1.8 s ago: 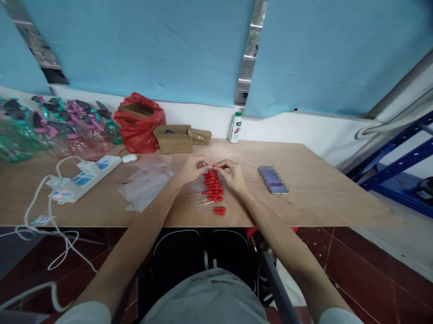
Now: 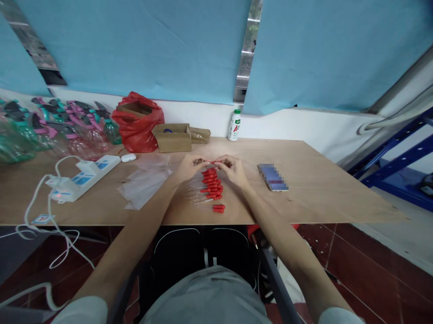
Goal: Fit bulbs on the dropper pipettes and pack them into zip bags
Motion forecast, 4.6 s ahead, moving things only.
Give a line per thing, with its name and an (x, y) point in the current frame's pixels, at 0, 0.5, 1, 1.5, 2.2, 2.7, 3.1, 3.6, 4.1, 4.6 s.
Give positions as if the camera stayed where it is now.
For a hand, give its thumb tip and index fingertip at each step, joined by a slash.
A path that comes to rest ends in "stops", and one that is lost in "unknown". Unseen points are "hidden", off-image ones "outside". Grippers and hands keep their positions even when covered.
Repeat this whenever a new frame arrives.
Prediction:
glass dropper with red bulb: (210, 162) (211, 161) (217, 154) (212, 157) (210, 160) stops
left hand: (210, 163)/(211, 164) (210, 163)/(210, 163) (192, 142)/(206, 148) (190, 142)/(197, 155) (188, 146)/(190, 156) stops
right hand: (215, 163)/(215, 163) (214, 163)/(214, 163) (220, 155)/(220, 155) (215, 160)/(214, 160) (212, 163)/(214, 162) (213, 162)/(215, 162) (213, 162)/(215, 162) (212, 162)/(215, 162) (212, 163)/(214, 164) (212, 162)/(210, 161)

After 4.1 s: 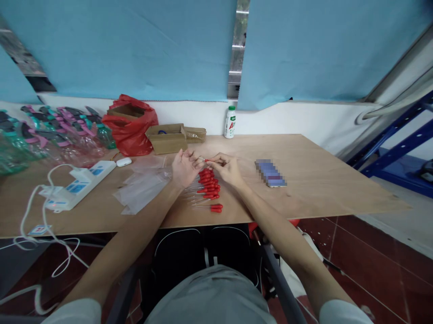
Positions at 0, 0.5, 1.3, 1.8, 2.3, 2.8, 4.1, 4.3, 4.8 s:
glass dropper with red bulb: (205, 161) (204, 160) (204, 161) (204, 160) (204, 160) (204, 160) (203, 160) (204, 159) (199, 174)
left hand: (183, 148)/(186, 156) (182, 149)/(187, 155) (184, 149)/(186, 157) (184, 149)/(187, 158) (185, 149)/(187, 157) (185, 149)/(188, 157) (184, 148)/(188, 158) (182, 147)/(190, 154) (167, 150)/(173, 153)
right hand: (206, 163)/(209, 164) (206, 162)/(205, 162) (206, 163)/(209, 164) (207, 163)/(209, 164) (207, 163)/(209, 164) (206, 163)/(209, 165) (205, 163)/(207, 162) (207, 162)/(208, 160) (204, 175)/(204, 175)

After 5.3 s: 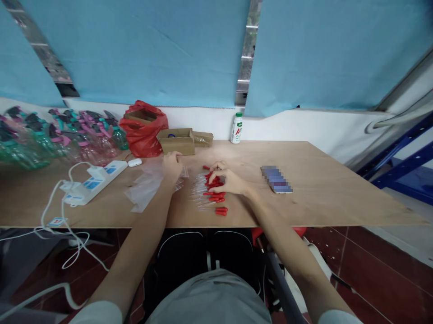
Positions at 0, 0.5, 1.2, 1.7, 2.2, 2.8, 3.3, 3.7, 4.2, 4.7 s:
red rubber bulb: (206, 167) (206, 167) (206, 167) (206, 167) (207, 167) (207, 167) (207, 168) (207, 166) (207, 167) (213, 158)
clear glass pipette tube: hidden hidden (188, 155) (206, 157) (211, 160) hidden hidden hidden hidden (205, 159)
left hand: (178, 160)/(182, 157) (191, 166)/(187, 165) (189, 150)/(188, 149) (211, 158)/(209, 154) (213, 164)/(216, 164) (205, 167)/(209, 168) (205, 168)/(208, 168) (204, 167)/(207, 164) (204, 168)/(204, 167) (209, 159)/(209, 159)
right hand: (209, 192)/(209, 185) (221, 161)/(217, 168) (226, 157)/(219, 165) (221, 161)/(220, 156) (218, 162)/(216, 160) (223, 160)/(220, 156) stops

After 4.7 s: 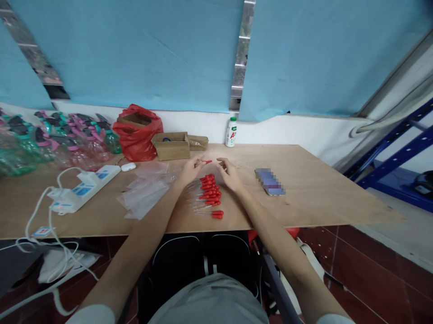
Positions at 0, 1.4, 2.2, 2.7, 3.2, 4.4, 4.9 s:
red rubber bulb: (208, 162) (216, 167) stops
clear glass pipette tube: (201, 163) (207, 168) stops
left hand: (205, 163)/(205, 163) (208, 167)/(207, 170) (210, 170)/(210, 171) stops
right hand: (217, 165)/(215, 161) (212, 169)/(214, 170) (214, 170)/(215, 174) (213, 171)/(215, 173) (212, 171)/(215, 172) (213, 171)/(212, 170) (211, 173)/(211, 172)

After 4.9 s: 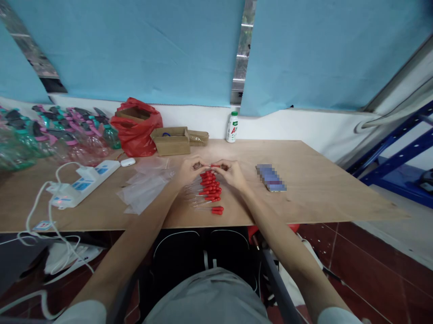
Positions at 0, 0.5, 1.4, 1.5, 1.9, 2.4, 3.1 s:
red rubber bulb: (215, 166) (214, 166) (213, 165) (213, 166) (212, 167) (212, 167) (208, 178)
clear glass pipette tube: (206, 167) (206, 167) (205, 165) (204, 166) (204, 167) (204, 167) (197, 179)
left hand: (210, 168)/(207, 167) (211, 169)/(207, 168) (209, 166)/(208, 167) (209, 167)/(208, 167) (210, 168)/(208, 168) (208, 168)/(207, 169) (187, 153)/(194, 164)
right hand: (211, 168)/(211, 167) (211, 168)/(211, 169) (212, 168)/(212, 166) (212, 168)/(212, 167) (212, 169)/(212, 169) (210, 169)/(210, 169) (202, 184)/(202, 180)

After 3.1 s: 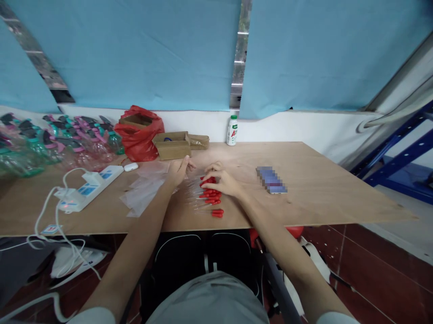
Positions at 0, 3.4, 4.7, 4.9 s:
clear zip bag: hidden (156, 172) (202, 152) (208, 149)
left hand: (188, 157)/(195, 168) (187, 167)/(183, 166) (201, 158)/(202, 163) (202, 159)/(202, 162)
right hand: (202, 187)/(202, 183) (212, 157)/(207, 157) (203, 161)/(203, 161) (203, 163)/(203, 160)

